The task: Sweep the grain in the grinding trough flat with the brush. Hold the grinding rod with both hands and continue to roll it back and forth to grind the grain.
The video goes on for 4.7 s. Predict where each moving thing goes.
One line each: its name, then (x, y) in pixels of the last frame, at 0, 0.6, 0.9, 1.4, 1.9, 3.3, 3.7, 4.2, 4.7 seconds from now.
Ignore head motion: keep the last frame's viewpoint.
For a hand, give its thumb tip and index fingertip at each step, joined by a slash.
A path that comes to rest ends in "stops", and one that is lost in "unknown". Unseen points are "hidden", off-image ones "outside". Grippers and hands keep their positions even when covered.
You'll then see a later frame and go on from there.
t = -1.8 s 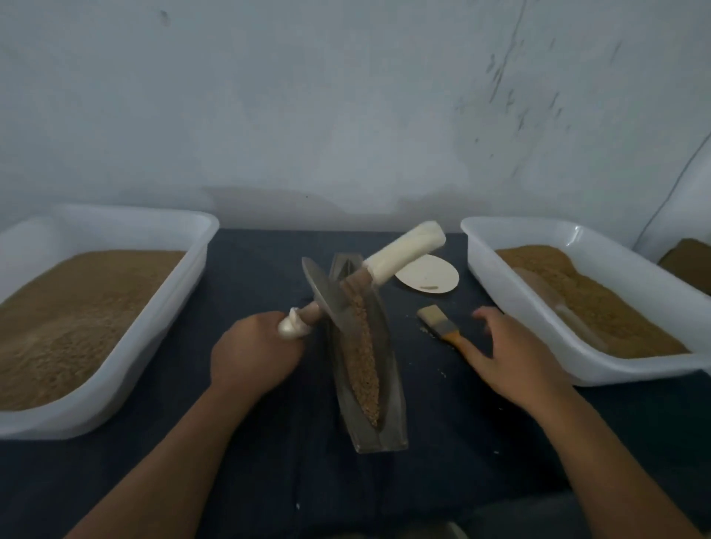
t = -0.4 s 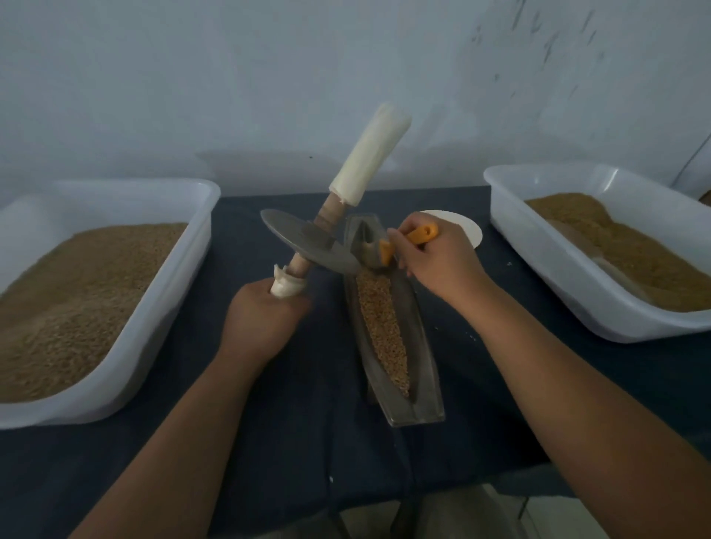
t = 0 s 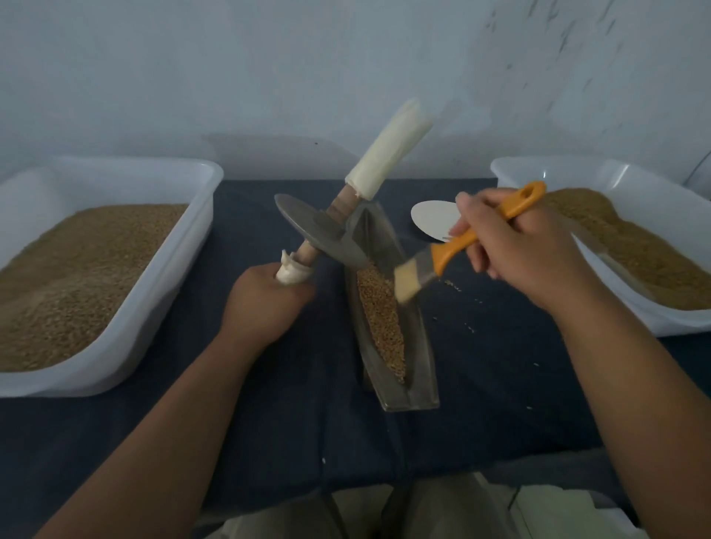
metal grinding wheel with wooden rod: (322, 230) (327, 233) (325, 232) (328, 233) (332, 234) (381, 277) (369, 259) (379, 251) (373, 254)
brush with orange handle: (447, 252) (422, 277) (415, 283) (422, 291) (462, 297) (512, 321) stops
left hand: (309, 290)/(295, 294) (311, 291)/(298, 293) (310, 291)/(298, 290) (309, 292)/(299, 292) (312, 292)/(303, 295) (322, 287)/(306, 282) (327, 278)/(310, 285) (326, 260)/(311, 264) (327, 260)/(305, 270)
right hand: (462, 191)/(452, 233) (419, 205)/(425, 256) (408, 222)/(417, 267) (415, 226)/(422, 275) (494, 250)/(475, 285) (432, 283)/(457, 281) (419, 254)/(443, 253) (421, 255)/(441, 257) (424, 250)/(447, 254)

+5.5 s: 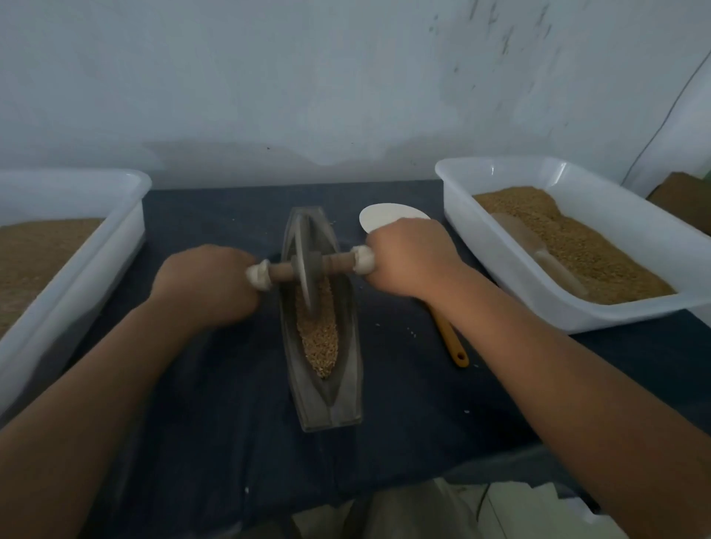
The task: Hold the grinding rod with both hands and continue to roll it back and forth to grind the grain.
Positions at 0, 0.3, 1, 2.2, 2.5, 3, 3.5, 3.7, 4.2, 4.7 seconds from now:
metal grinding wheel with wooden rod: (307, 267) (316, 284) (313, 253) (316, 256) (329, 299) (318, 271) (318, 252) (327, 303) (317, 280) (320, 261)
left hand: (255, 280)/(241, 290) (254, 297)/(235, 305) (259, 262)/(242, 270) (255, 271)/(239, 276) (250, 317)/(229, 319) (254, 283)/(236, 290) (258, 259)/(242, 263) (249, 321)/(222, 322) (254, 290)/(230, 302) (254, 267)/(239, 276)
right hand: (367, 260)/(386, 260) (374, 283)/(399, 283) (369, 245)/(390, 248) (366, 249)/(389, 257) (384, 304)/(405, 306) (369, 271)/(389, 273) (370, 246)/(387, 252) (385, 313)/(399, 311) (371, 275)/(395, 280) (370, 261)/(389, 263)

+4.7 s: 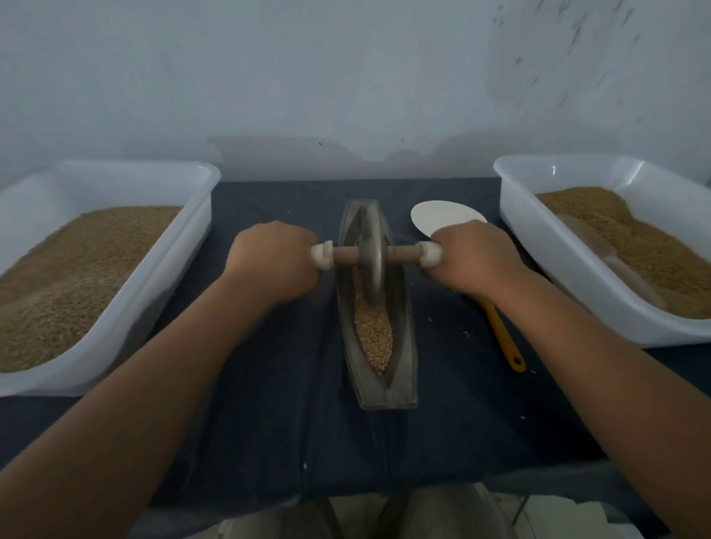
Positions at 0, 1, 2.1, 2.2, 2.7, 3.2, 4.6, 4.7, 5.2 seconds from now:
metal grinding wheel with wooden rod: (374, 255) (370, 248) (367, 256) (366, 240) (370, 250) (368, 272) (369, 244) (369, 271) (372, 244)
left hand: (312, 258)/(297, 265) (310, 258)/(296, 263) (314, 261)/(294, 269) (318, 246)/(300, 255) (315, 249)/(295, 258) (311, 279)/(287, 287) (321, 249)/(298, 260) (306, 283)/(287, 289) (317, 249)/(300, 254)
right hand: (424, 258)/(443, 260) (422, 246)/(445, 251) (426, 260)/(447, 263) (421, 244)/(440, 245) (425, 252)/(447, 259) (428, 273)/(455, 279) (427, 246)/(444, 249) (435, 280)/(450, 280) (427, 254)/(442, 260)

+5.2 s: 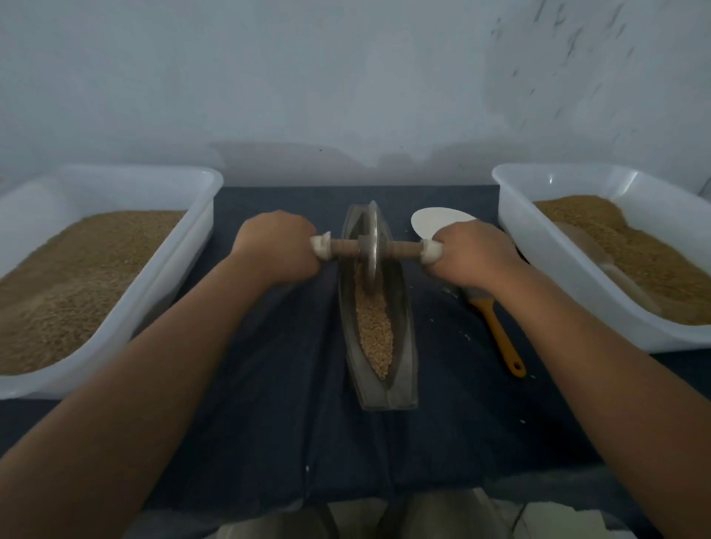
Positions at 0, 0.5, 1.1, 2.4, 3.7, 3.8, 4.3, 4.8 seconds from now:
metal grinding wheel with wooden rod: (373, 249) (373, 243) (369, 240) (371, 272) (377, 298) (372, 267) (377, 291) (378, 300)
left hand: (319, 253)/(302, 258) (322, 247)/(302, 255) (328, 244)/(302, 257) (308, 283)/(288, 289) (305, 311)/(281, 315) (310, 278)/(291, 285) (309, 304)/(284, 309) (305, 323)/(279, 326)
right hand: (427, 259)/(442, 265) (427, 246)/(444, 254) (428, 247)/(443, 249) (435, 285)/(452, 285) (445, 316)/(444, 309) (433, 274)/(451, 277) (443, 311)/(460, 308) (447, 314)/(444, 309)

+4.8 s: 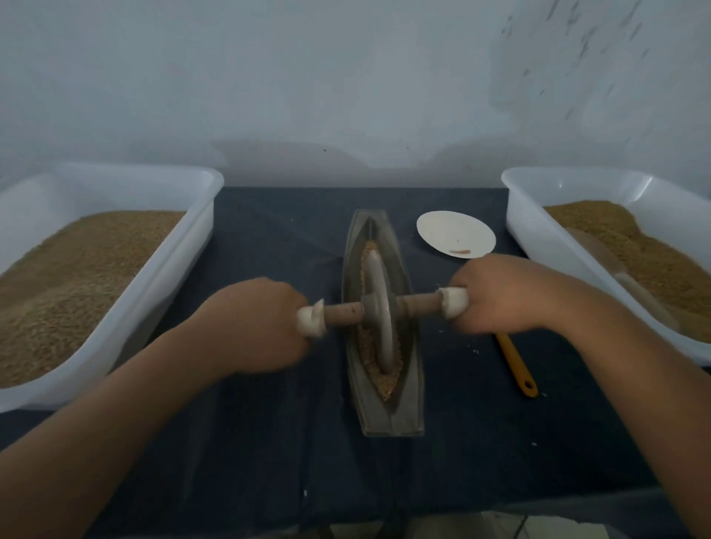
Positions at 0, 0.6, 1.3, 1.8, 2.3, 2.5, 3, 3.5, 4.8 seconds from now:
metal grinding wheel with wooden rod: (381, 310) (390, 312) (378, 257) (381, 282) (379, 312) (378, 251) (375, 254) (377, 273) (370, 251)
left hand: (305, 333)/(278, 336) (310, 319)/(283, 323) (320, 262)/(299, 270) (312, 294)/(292, 298) (305, 326)/(279, 330) (319, 259)/(301, 264) (316, 263)/(300, 270) (315, 280)/(294, 286) (320, 255)/(301, 265)
right hand: (454, 326)/(450, 320) (458, 338)/(464, 332) (432, 263)/(453, 271) (435, 286)/(459, 295) (450, 315)/(473, 318) (435, 255)/(453, 262) (435, 259)/(455, 262) (435, 279)/(458, 285) (432, 257)/(449, 257)

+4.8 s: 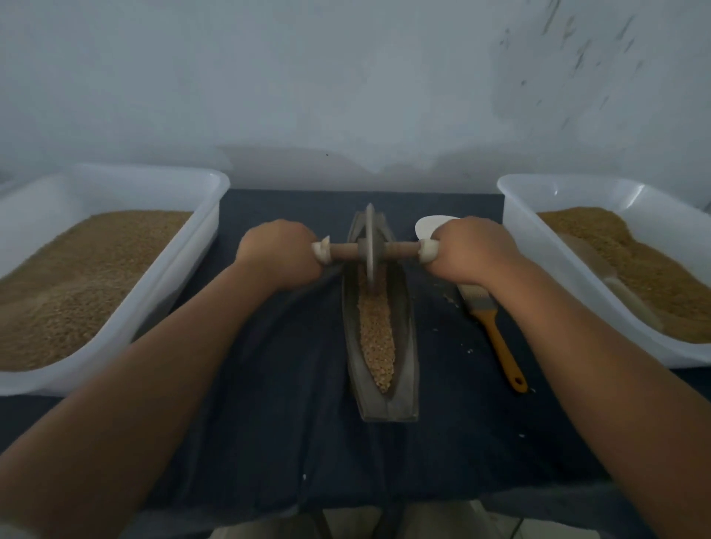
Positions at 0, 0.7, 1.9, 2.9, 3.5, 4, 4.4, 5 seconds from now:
metal grinding wheel with wooden rod: (370, 251) (379, 274) (385, 292) (382, 253) (373, 255) (371, 252) (388, 282) (379, 265)
left hand: (322, 255)/(304, 264) (318, 279)/(297, 283) (315, 290)/(294, 294) (324, 254)/(305, 258) (316, 263)/(303, 271) (315, 261)/(302, 267) (318, 280)/(301, 285) (319, 269)/(300, 275)
right hand: (429, 258)/(445, 259) (437, 284)/(453, 287) (442, 313)/(457, 315) (430, 269)/(443, 278) (432, 263)/(449, 265) (428, 254)/(445, 259) (439, 303)/(459, 307) (431, 271)/(452, 282)

